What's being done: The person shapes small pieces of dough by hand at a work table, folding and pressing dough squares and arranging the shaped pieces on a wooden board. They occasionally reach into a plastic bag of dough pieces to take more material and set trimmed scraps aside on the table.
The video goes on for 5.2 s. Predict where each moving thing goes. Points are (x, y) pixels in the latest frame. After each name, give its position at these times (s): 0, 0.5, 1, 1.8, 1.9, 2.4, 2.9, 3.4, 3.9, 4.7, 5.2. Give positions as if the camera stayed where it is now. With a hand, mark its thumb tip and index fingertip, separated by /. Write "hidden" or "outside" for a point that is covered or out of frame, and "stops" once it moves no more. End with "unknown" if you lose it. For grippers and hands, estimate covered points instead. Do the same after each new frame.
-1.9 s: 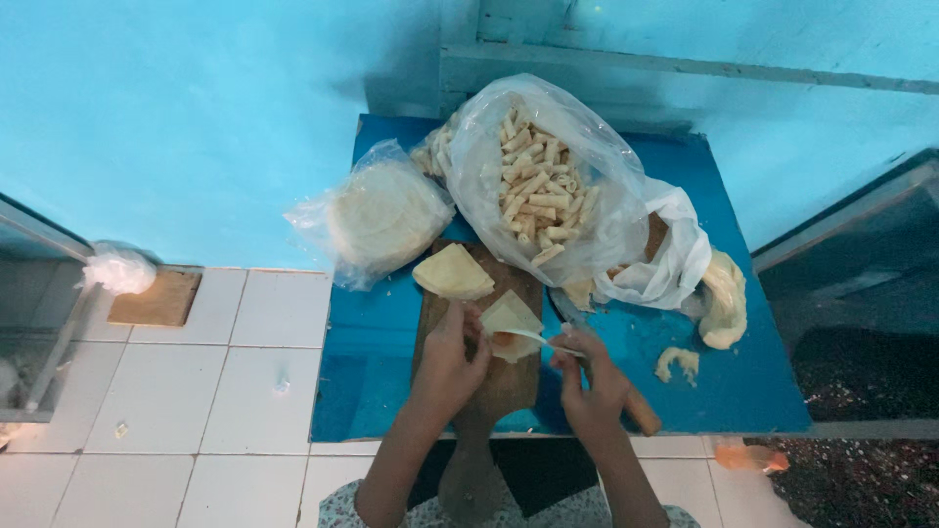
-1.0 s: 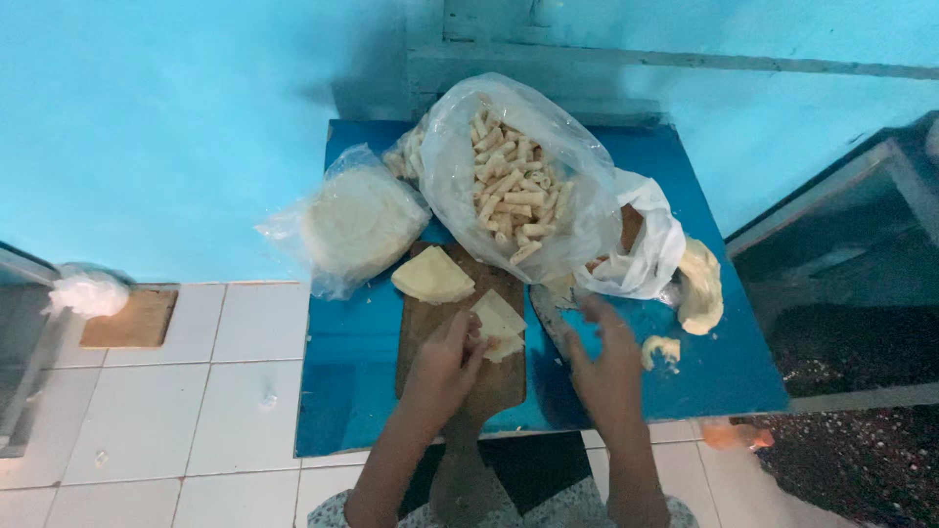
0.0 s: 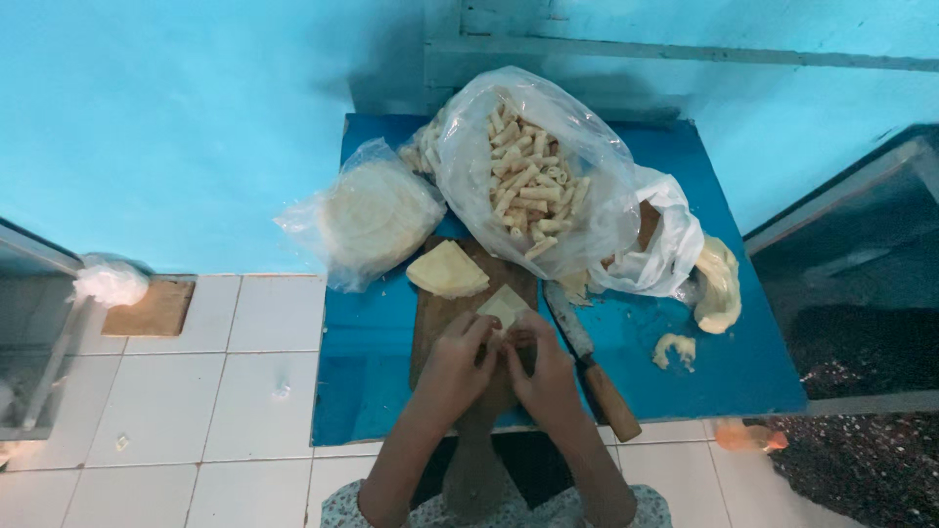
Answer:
thin dough wrapper: (499, 331) (501, 341) (502, 334) (499, 329) (499, 330) (501, 329) (502, 326) (499, 325) (495, 324) (517, 349) hidden
left hand: (495, 343)/(495, 330) (492, 355)/(492, 338) (490, 345)/(495, 336) (485, 337)/(488, 334) (488, 341)/(488, 335) (485, 335)/(490, 333) (489, 335)/(490, 321) (485, 328)/(489, 312) (477, 331)/(491, 300) (503, 343)/(473, 283) (488, 325)/(465, 306)
right hand: (508, 349)/(521, 321) (518, 355)/(518, 323) (514, 349)/(519, 320) (509, 344)/(509, 316) (509, 343)/(507, 314) (515, 332)/(515, 306) (519, 334)/(510, 297) (514, 345)/(515, 315) (515, 326)/(507, 288) (529, 350)/(526, 297) (628, 259)/(651, 236)

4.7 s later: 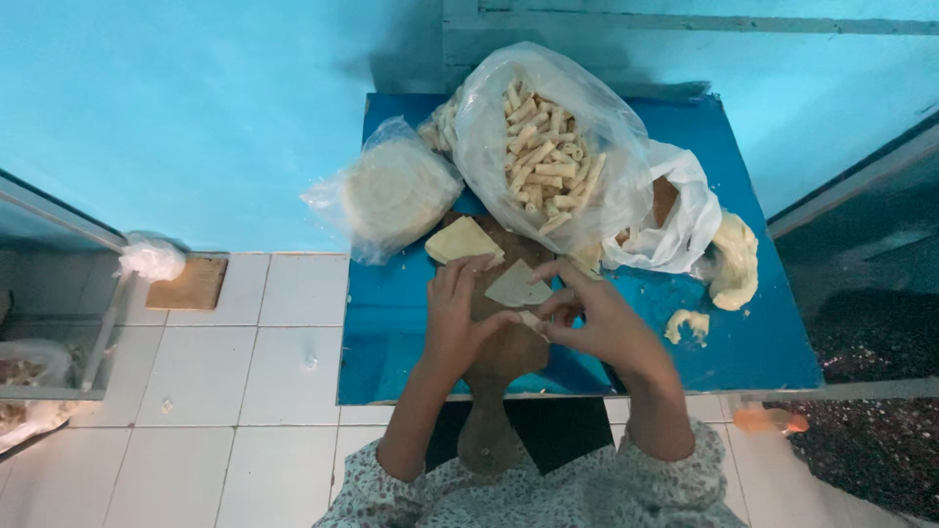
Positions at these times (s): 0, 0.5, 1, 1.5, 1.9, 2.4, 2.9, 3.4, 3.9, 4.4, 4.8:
small white plastic spoon: hidden hidden hidden hidden hidden hidden hidden hidden (660, 230) (647, 262) (552, 290)
left hand: (518, 316)/(489, 257) (504, 300)/(482, 281) (503, 302)/(494, 288) (541, 332)/(526, 258) (578, 379)/(550, 269) (583, 384)/(554, 302) (430, 285)/(542, 278) (502, 306)/(479, 277) (495, 299)/(480, 280) (498, 295)/(489, 281) (499, 298)/(492, 277)
right hand: (543, 322)/(541, 271) (644, 235)/(667, 211) (621, 240)/(644, 217) (618, 234)/(641, 202) (621, 229)/(649, 188) (671, 216)/(679, 198) (661, 209)/(689, 185) (668, 214)/(704, 172) (679, 223)/(721, 187) (695, 264)/(733, 235) (589, 296)/(604, 266)

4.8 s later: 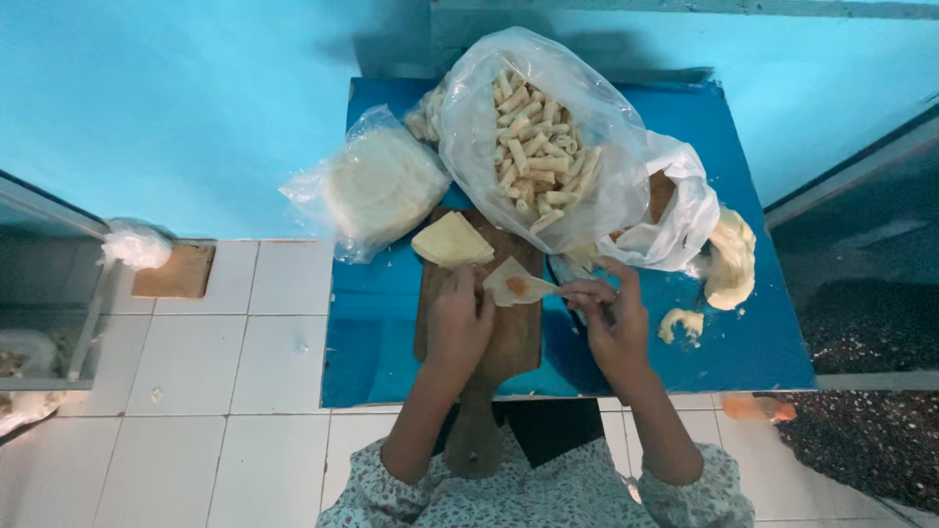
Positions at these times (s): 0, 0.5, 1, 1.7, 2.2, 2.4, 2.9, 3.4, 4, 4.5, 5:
left hand: (489, 295)/(482, 274) (489, 294)/(485, 272) (498, 296)/(500, 278) (503, 296)/(514, 267) (501, 288)/(505, 264) (502, 288)/(505, 262) (502, 295)/(511, 268) (502, 304)/(514, 269) (507, 290)/(511, 266) (505, 301)/(504, 285) (502, 291)/(502, 275)
right hand: (580, 293)/(597, 263) (585, 323)/(569, 305) (651, 270)/(695, 233) (534, 297)/(551, 264) (520, 298)/(535, 272) (518, 303)/(528, 277) (527, 309)/(534, 267) (523, 295)/(529, 260) (526, 298)/(531, 271) (523, 302)/(529, 285) (528, 292)/(526, 279)

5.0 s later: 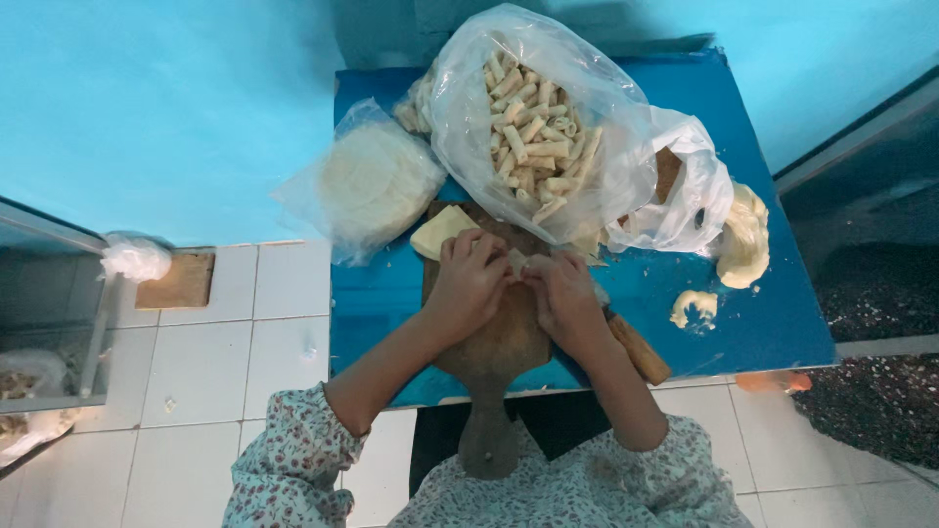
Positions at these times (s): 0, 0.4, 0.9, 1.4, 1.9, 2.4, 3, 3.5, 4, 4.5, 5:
stack of triangular dough wrappers: (445, 232) (445, 232) (445, 232) (445, 232) (445, 232) (462, 240) (465, 231) (468, 337) (456, 337) (460, 328) (474, 344)
left hand: (507, 283)/(506, 266) (503, 277)/(502, 267) (505, 278)/(504, 269) (499, 280)/(506, 260) (494, 260)/(497, 244) (453, 238)/(458, 221) (465, 250)/(461, 227) (485, 381)/(485, 347) (454, 351)/(442, 323) (475, 347)/(466, 338) (440, 339)/(450, 342)
right hand: (534, 282)/(531, 268) (525, 281)/(525, 268) (525, 278)/(527, 262) (526, 278)/(518, 259) (528, 282)/(518, 245) (527, 297)/(529, 289) (535, 273)/(534, 257) (532, 346)/(542, 322) (484, 357)/(485, 338) (486, 356)/(503, 303) (525, 326)/(537, 286)

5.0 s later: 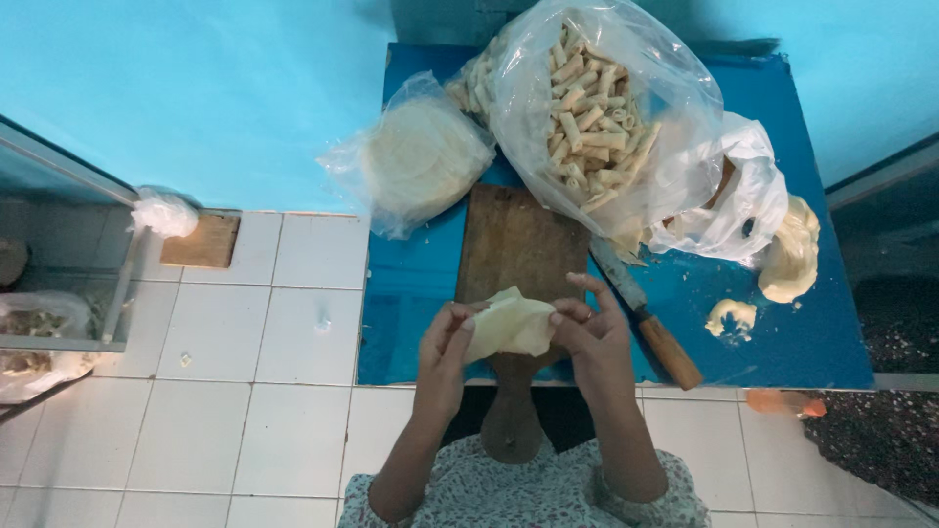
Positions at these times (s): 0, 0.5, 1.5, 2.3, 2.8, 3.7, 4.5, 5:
thin dough wrapper: (534, 323) (542, 261) (551, 260) (551, 260) (551, 260) (551, 260) (555, 267) (560, 267)
thin dough wrapper: hidden hidden (567, 306) (574, 287) (576, 281) (638, 285) (552, 310) (552, 310)
thin dough wrapper: (491, 330) (460, 320) (562, 302) (573, 280) (574, 273) (497, 237) (462, 245) (462, 245)
left hand: (470, 322)/(480, 326) (427, 320)/(440, 318) (558, 297)/(558, 281) (574, 281)/(568, 258) (577, 289)/(567, 261) (493, 216)/(490, 204) (548, 254)/(547, 237) (548, 246)/(548, 222)
right hand: (556, 319)/(571, 279) (567, 289)/(555, 264) (588, 294)/(621, 252) (570, 307)/(625, 284) (575, 309)/(623, 278) (661, 302)/(692, 293) (577, 269)/(588, 242) (588, 268)/(594, 239)

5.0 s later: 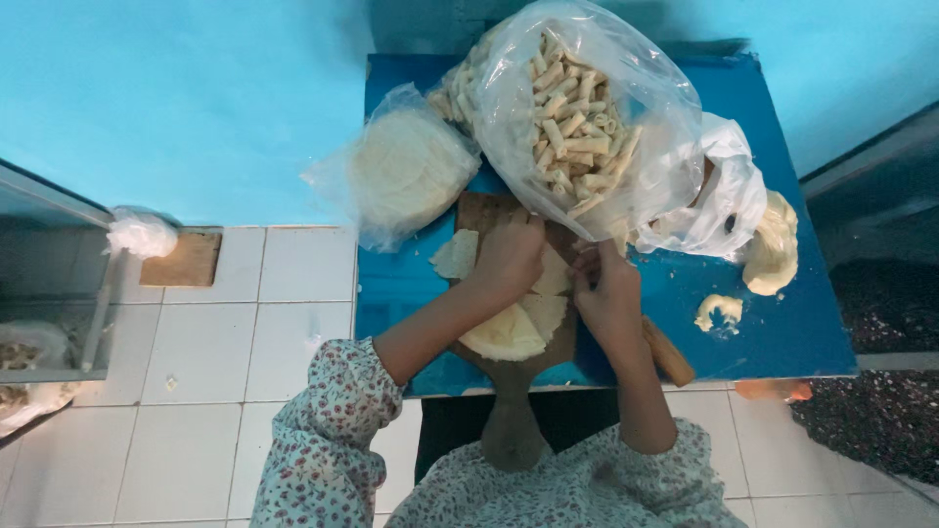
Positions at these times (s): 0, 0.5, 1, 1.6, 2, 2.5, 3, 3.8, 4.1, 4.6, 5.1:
thin dough wrapper: (550, 270) (549, 269) (549, 256) (546, 246) stops
thin dough wrapper: (546, 312) (546, 312) (546, 312) (532, 295) (555, 294) (545, 278) (543, 270) (539, 274) (539, 274) hidden hidden
thin dough wrapper: (455, 255) (455, 255) (455, 255) (455, 255) (455, 255) (455, 255) (455, 255) (483, 242) (548, 286) (566, 284) (544, 284)
left hand: (537, 249)/(536, 226) (530, 250)/(533, 226) (527, 234)/(536, 214) (536, 244)/(520, 253) (552, 297)/(544, 285) (539, 260)/(538, 256) (529, 255)/(521, 252) (488, 242)/(487, 231) (552, 292)/(548, 272) (544, 269)/(556, 269) (544, 283)/(551, 257)
right hand: (577, 269)/(582, 241) (570, 271)/(579, 246) (579, 266)/(593, 252) (538, 305)/(540, 274) (568, 285)/(585, 261) (565, 271)/(599, 252) (562, 267)/(595, 249) (562, 277)/(581, 266) (581, 280)/(585, 263) (571, 300)/(596, 272) (556, 292)/(584, 269)

